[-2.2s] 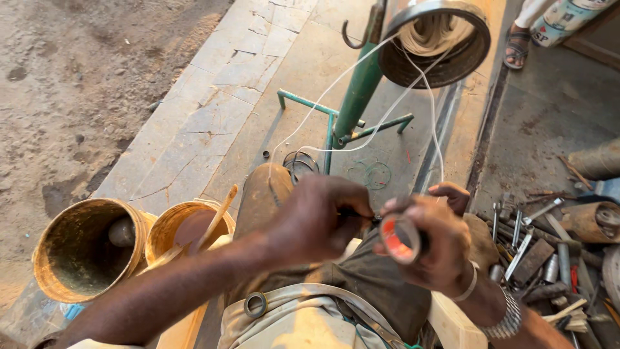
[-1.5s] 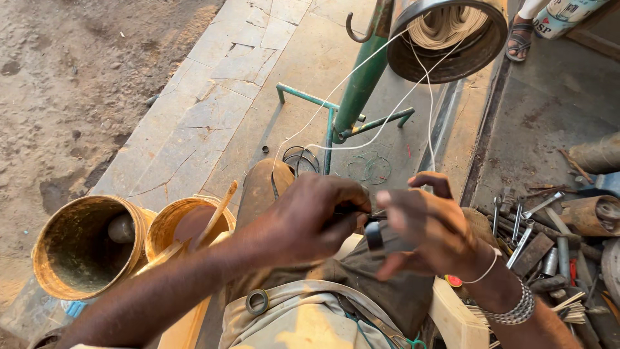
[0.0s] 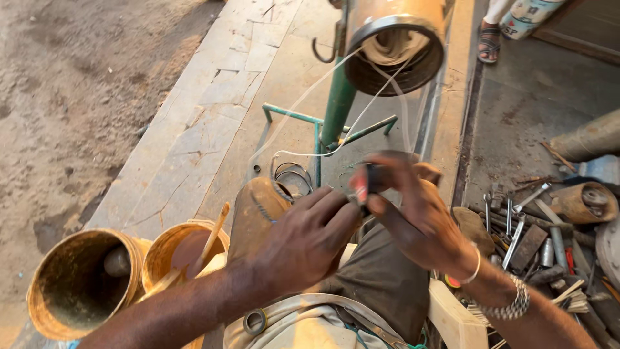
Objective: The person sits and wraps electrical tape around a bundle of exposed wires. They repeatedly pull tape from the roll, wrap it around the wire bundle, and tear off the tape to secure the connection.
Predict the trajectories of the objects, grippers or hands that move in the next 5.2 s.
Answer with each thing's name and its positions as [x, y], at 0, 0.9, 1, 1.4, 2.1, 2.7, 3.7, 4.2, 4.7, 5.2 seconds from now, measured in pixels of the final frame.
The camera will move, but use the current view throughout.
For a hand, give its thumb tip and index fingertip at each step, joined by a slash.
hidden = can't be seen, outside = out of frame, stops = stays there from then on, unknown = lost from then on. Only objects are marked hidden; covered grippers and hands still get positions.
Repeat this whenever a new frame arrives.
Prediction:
black electrical tape roll with red core: [363, 188] [377, 186] [360, 192] [361, 234] [349, 191] [385, 193] [374, 178] [373, 216] [377, 175] [373, 220]
white motor lead wire with yellow end: [408, 143] [418, 139] [400, 140] [414, 166] [403, 135] [412, 135] [407, 137] [411, 155] [404, 127] [409, 153]
left hand: [353, 234]/[352, 221] [346, 233]/[356, 218] [351, 235]/[360, 217] [348, 219]/[353, 216] [343, 227]/[353, 207] [342, 222]/[351, 210] [347, 220]/[352, 208] [356, 209]/[360, 201] [356, 219]/[359, 206] [361, 205]/[363, 197]
right hand: [366, 203]/[370, 169] [370, 210]/[388, 169] [363, 204]/[360, 171] [358, 247]/[364, 240] [361, 175]/[368, 169] [370, 220]/[403, 177] [372, 194]/[383, 159] [366, 233]/[378, 218] [375, 175]/[384, 157] [364, 239]/[373, 225]

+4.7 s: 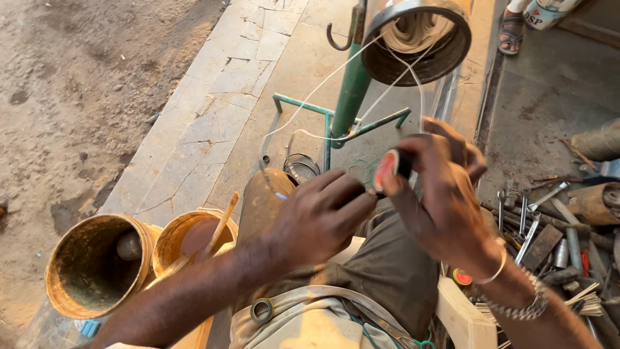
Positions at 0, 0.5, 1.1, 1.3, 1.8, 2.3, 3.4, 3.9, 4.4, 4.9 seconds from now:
black electrical tape roll with red core: [391, 171] [386, 217] [377, 164] [371, 212] [389, 223] [394, 221] [417, 197] hidden hidden hidden
white motor lead wire with yellow end: [421, 121] [426, 149] [413, 103] [408, 152] [408, 161] [410, 158] [422, 151] [430, 156] [431, 159] [423, 159]
left hand: [367, 215]/[371, 202] [373, 201]/[375, 193] [356, 214]/[364, 195] [354, 204]/[358, 195] [368, 212]/[373, 206] [376, 211]/[370, 204] [367, 217]/[366, 209] [364, 216]/[364, 227] [374, 219]/[364, 219] [376, 227]/[368, 225]
right hand: [389, 171]/[399, 152] [375, 236]/[386, 222] [349, 171]/[381, 153] [407, 160]/[422, 163] [381, 240]/[387, 204] [380, 230]/[383, 207] [396, 189]/[393, 194] [379, 212]/[374, 207] [388, 206]/[391, 209] [395, 215]/[384, 212]

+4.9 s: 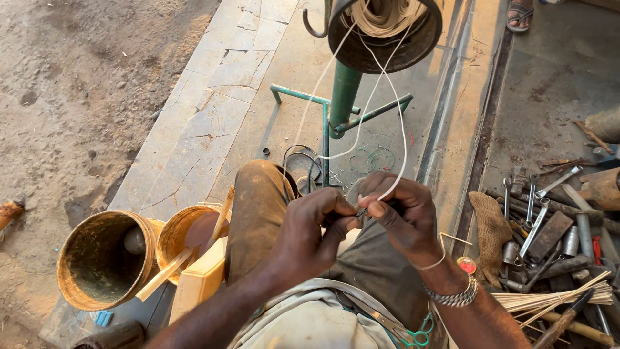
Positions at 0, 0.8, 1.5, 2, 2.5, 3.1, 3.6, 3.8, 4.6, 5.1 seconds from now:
black electrical tape roll with red core: hidden [411, 201] [436, 209] hidden hidden [417, 244] [468, 186] [447, 182] [384, 210] [377, 217]
white motor lead wire with yellow end: [404, 150] [446, 143] [454, 150] [443, 148] hidden hidden hidden hidden hidden hidden
white motor lead wire with blue end: [300, 126] [300, 126] [300, 126] [374, 143] [479, 156] [542, 89] [526, 73] [473, 87] [525, 116] [503, 124]
left hand: [357, 221]/[349, 220] [283, 192]/[296, 182] [300, 187]/[295, 165] [337, 246]/[365, 231] [431, 232]/[453, 227] [353, 272]/[363, 216] [340, 203]/[345, 196] [344, 199]/[330, 203] [378, 232]/[373, 193] [356, 214]/[363, 202]
right hand: [374, 210]/[365, 206] [421, 182]/[405, 182] [445, 182]/[430, 187] [356, 260]/[370, 232] [403, 267]/[409, 260] [395, 238]/[392, 234] [495, 150]/[478, 160] [474, 153]/[444, 150] [366, 252]/[403, 190] [362, 238]/[379, 191]

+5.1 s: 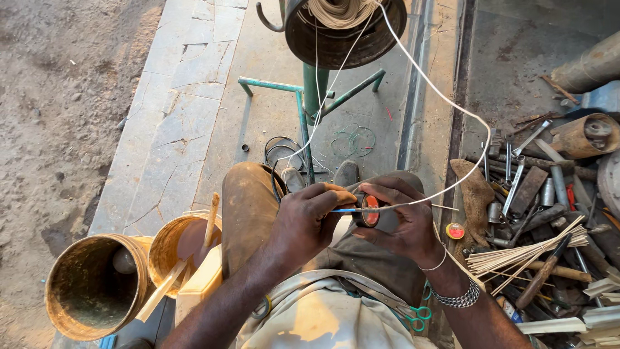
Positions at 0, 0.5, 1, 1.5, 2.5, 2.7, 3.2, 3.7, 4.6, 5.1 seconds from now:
black electrical tape roll with red core: [367, 210] [367, 223] [366, 223] [367, 226] [422, 248] [468, 205] [465, 186] [388, 184] [355, 205] [353, 209]
white motor lead wire with blue end: [488, 131] [486, 135] [482, 136] [479, 133] [467, 137] [461, 134] [457, 130] [472, 129] [470, 133] [468, 133]
left hand: [346, 211]/[351, 199] [340, 216]/[347, 203] [342, 216]/[344, 204] [341, 217]/[341, 204] [352, 218]/[347, 209] [342, 214]/[340, 206] [323, 216]/[327, 211] [330, 202]/[335, 197] [335, 204]/[344, 189] [336, 207]/[339, 198]
right hand: [355, 233]/[365, 185] [360, 247]/[358, 199] [362, 250]/[357, 203] [365, 252]/[357, 205] [456, 264]/[409, 216] [507, 229]/[454, 183] [503, 210]/[455, 163] [380, 195]/[384, 163] [353, 224]/[354, 182] [353, 229]/[355, 192]

